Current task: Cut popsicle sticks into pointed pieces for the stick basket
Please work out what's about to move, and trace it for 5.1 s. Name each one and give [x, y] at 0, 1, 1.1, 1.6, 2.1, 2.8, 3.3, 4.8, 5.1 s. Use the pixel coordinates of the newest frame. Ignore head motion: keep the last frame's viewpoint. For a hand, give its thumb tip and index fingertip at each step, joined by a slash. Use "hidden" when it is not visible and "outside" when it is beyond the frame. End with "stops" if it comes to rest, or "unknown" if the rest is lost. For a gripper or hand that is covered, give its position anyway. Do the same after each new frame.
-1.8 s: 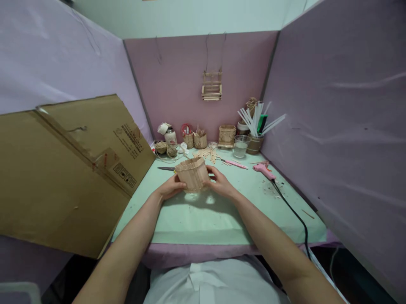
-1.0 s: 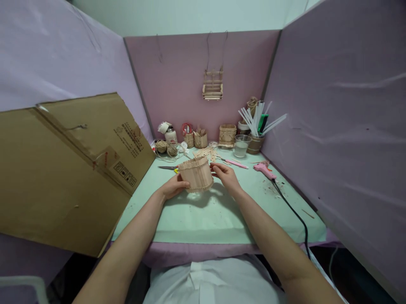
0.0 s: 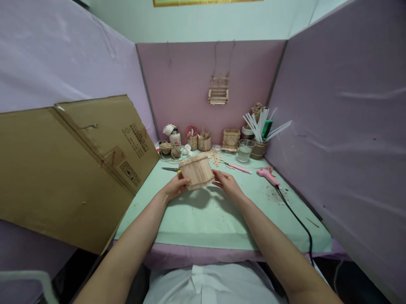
popsicle stick basket with twine rim: [197, 172] [208, 174] [208, 175] [212, 178] [212, 178] [213, 180] [200, 166] [215, 170] [214, 169]
round white lid with wood offcuts: [216, 148] [216, 148] [216, 148] [216, 148] [216, 148] [223, 154] [230, 161] [209, 197] [209, 197]
left hand: [191, 180]/[194, 171] [178, 166]/[179, 176] [181, 166]/[182, 175] [192, 160]/[190, 159] [199, 185]/[197, 160] [203, 190]/[199, 164] [201, 173]/[193, 159] [202, 152]/[199, 155] [207, 158]/[205, 157]
right hand: [215, 171]/[210, 171] [209, 183]/[216, 164] [208, 186]/[215, 164] [226, 171]/[226, 162] [214, 149]/[215, 146] unknown

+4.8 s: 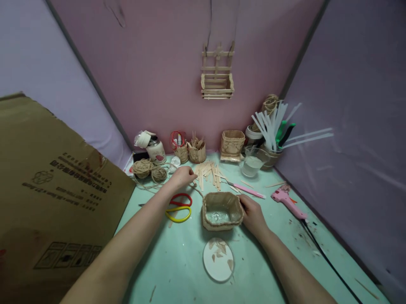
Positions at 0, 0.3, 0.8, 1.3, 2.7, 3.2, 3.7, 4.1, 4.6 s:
large bunch of popsicle sticks: [207, 173] [207, 173] [207, 173] [207, 173] hidden hidden [201, 164] [198, 155] [195, 161]
left hand: [197, 175]/[194, 177] [205, 180]/[201, 175] [200, 177]/[197, 173] [192, 220]/[194, 216] unknown
right hand: [236, 200]/[231, 201] [237, 200]/[232, 202] [245, 196]/[240, 199] [243, 197]/[236, 197] [235, 202]/[240, 212] [236, 203]/[240, 214] [235, 204]/[240, 215] [243, 198]/[243, 204] [247, 192]/[245, 196]

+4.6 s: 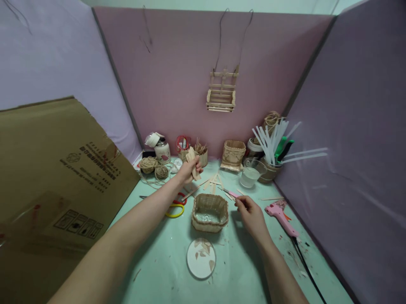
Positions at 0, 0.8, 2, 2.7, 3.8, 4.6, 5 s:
large bunch of popsicle sticks: [193, 163] [231, 153] [227, 178] [227, 183] hidden [249, 170] [249, 170]
left hand: [201, 152]/[197, 162] [233, 143]/[233, 152] [220, 172]/[218, 169] [209, 160]/[209, 161] [199, 171]/[200, 172] [193, 175]/[193, 175] [197, 183]/[196, 183]
right hand: [237, 198]/[236, 202] [225, 167]/[226, 168] [229, 195]/[232, 188] [231, 201]/[233, 194] unknown

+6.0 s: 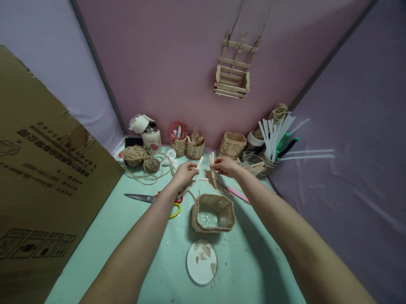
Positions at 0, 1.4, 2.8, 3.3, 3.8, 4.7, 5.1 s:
few popsicle sticks: [213, 169] [264, 161] hidden hidden hidden hidden hidden
small bunch of popsicle sticks: hidden hidden hidden [193, 161] [191, 160] [194, 157] [203, 165]
left hand: [197, 172]/[198, 169] [185, 164]/[185, 165] unknown
right hand: [208, 164]/[208, 163] [266, 156]/[272, 151] [212, 181]/[213, 179] [208, 173]/[210, 169] unknown

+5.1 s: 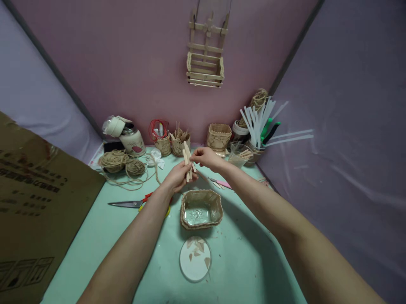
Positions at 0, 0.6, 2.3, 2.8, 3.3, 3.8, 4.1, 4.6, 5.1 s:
small bunch of popsicle sticks: [188, 161] [212, 147] hidden hidden hidden hidden hidden hidden hidden
left hand: [194, 162]/[194, 166] [201, 168]/[200, 164] [246, 164]/[240, 135] [244, 162]/[237, 134] [244, 163]/[237, 134] [236, 163]/[232, 136] [240, 165]/[234, 136] stops
right hand: [188, 157]/[189, 156] [208, 140]/[211, 144] [248, 151]/[246, 146] [244, 151]/[243, 146] [246, 150]/[245, 146] [246, 165]/[235, 150] [245, 163]/[238, 147] [246, 168]/[235, 152] [237, 159]/[235, 154]

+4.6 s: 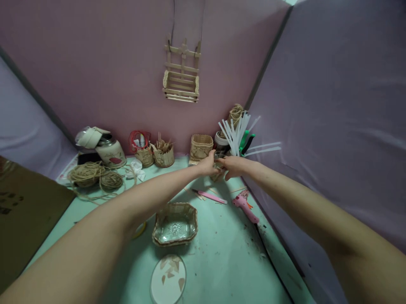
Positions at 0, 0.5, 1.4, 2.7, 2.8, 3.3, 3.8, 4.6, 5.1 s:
large bunch of popsicle sticks: [219, 166] [219, 165] [220, 167] [228, 155] [228, 154] [226, 149] [226, 145] [220, 142] [220, 141]
left hand: [220, 173]/[215, 149] [220, 173]/[215, 149] [220, 173]/[215, 150] [233, 165]/[230, 155] [233, 164]/[231, 155] [233, 156]/[232, 152] [232, 147]/[230, 143] [231, 143]/[228, 140] [230, 142]/[227, 140]
right hand: [226, 180]/[216, 163] [218, 170]/[216, 165] [219, 173]/[218, 169] [224, 159]/[226, 155] [224, 157]/[226, 153] [226, 144]/[224, 146] [223, 157]/[224, 150] [221, 161]/[220, 155] [220, 163]/[217, 157]

